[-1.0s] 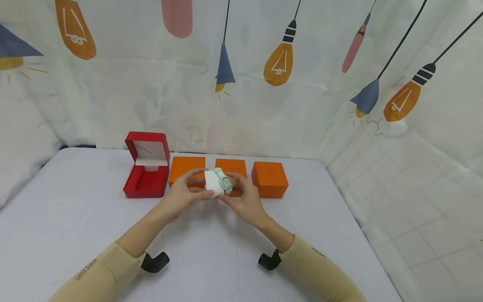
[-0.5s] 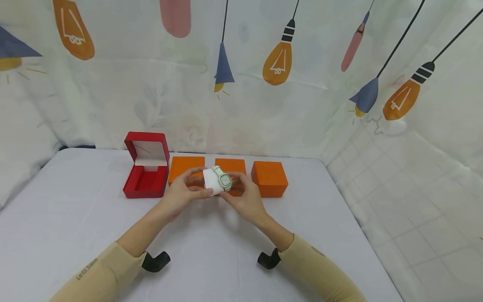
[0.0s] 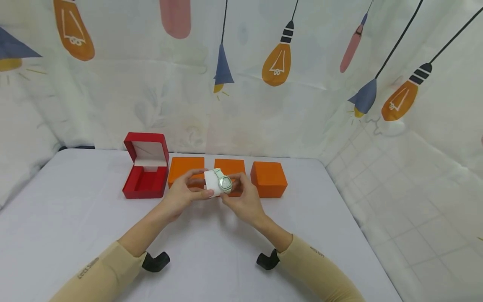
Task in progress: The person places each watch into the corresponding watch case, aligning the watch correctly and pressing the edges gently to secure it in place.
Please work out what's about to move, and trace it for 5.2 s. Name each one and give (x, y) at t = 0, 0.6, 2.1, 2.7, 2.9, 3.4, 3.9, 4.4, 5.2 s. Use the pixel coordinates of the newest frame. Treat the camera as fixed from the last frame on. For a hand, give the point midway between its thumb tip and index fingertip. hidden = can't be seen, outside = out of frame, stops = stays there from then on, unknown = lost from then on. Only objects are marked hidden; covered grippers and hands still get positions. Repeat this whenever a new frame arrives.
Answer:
pale green wristwatch: (225, 183) (225, 182) (223, 192) stops

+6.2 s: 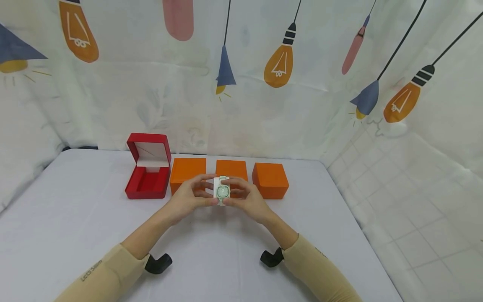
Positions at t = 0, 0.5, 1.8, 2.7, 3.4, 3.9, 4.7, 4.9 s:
pale green wristwatch: (223, 191) (223, 190) (218, 191) (213, 191) (196, 190) (176, 183) (151, 179) (147, 177)
white watch cushion: (220, 189) (221, 189) (218, 191) (213, 193) (196, 192) (178, 184) (152, 181) (149, 179)
left hand: (209, 189) (210, 190) (205, 192) (200, 193) (182, 191) (163, 183) (136, 179) (132, 177)
right hand: (213, 193) (214, 191) (213, 193) (214, 193) (225, 194) (226, 197) (213, 190) (210, 190)

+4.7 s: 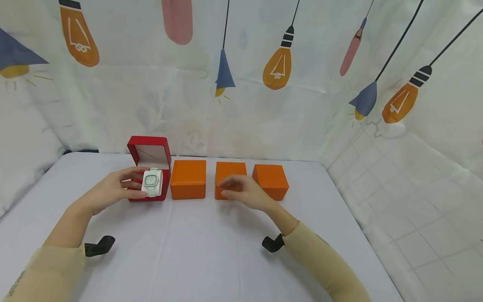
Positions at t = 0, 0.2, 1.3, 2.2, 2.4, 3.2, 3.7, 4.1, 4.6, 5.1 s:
left hand: (137, 181) (133, 179) (134, 179) (130, 176) (125, 171) (118, 130) (128, 134) (130, 137) (131, 139) (130, 141)
right hand: (213, 191) (210, 191) (206, 195) (190, 179) (189, 176) (173, 157) (168, 148) (163, 139) (150, 138) (149, 140)

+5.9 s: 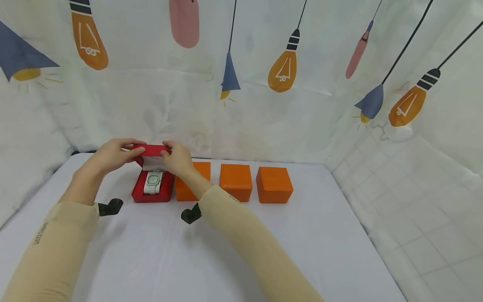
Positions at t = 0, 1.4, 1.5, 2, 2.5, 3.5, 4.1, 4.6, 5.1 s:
left hand: (133, 147) (132, 154) (133, 155) (131, 157) (131, 159) (130, 165) (129, 167) (128, 172) (127, 180)
right hand: (152, 147) (149, 154) (149, 154) (149, 157) (148, 160) (147, 165) (146, 169) (145, 175) (144, 184)

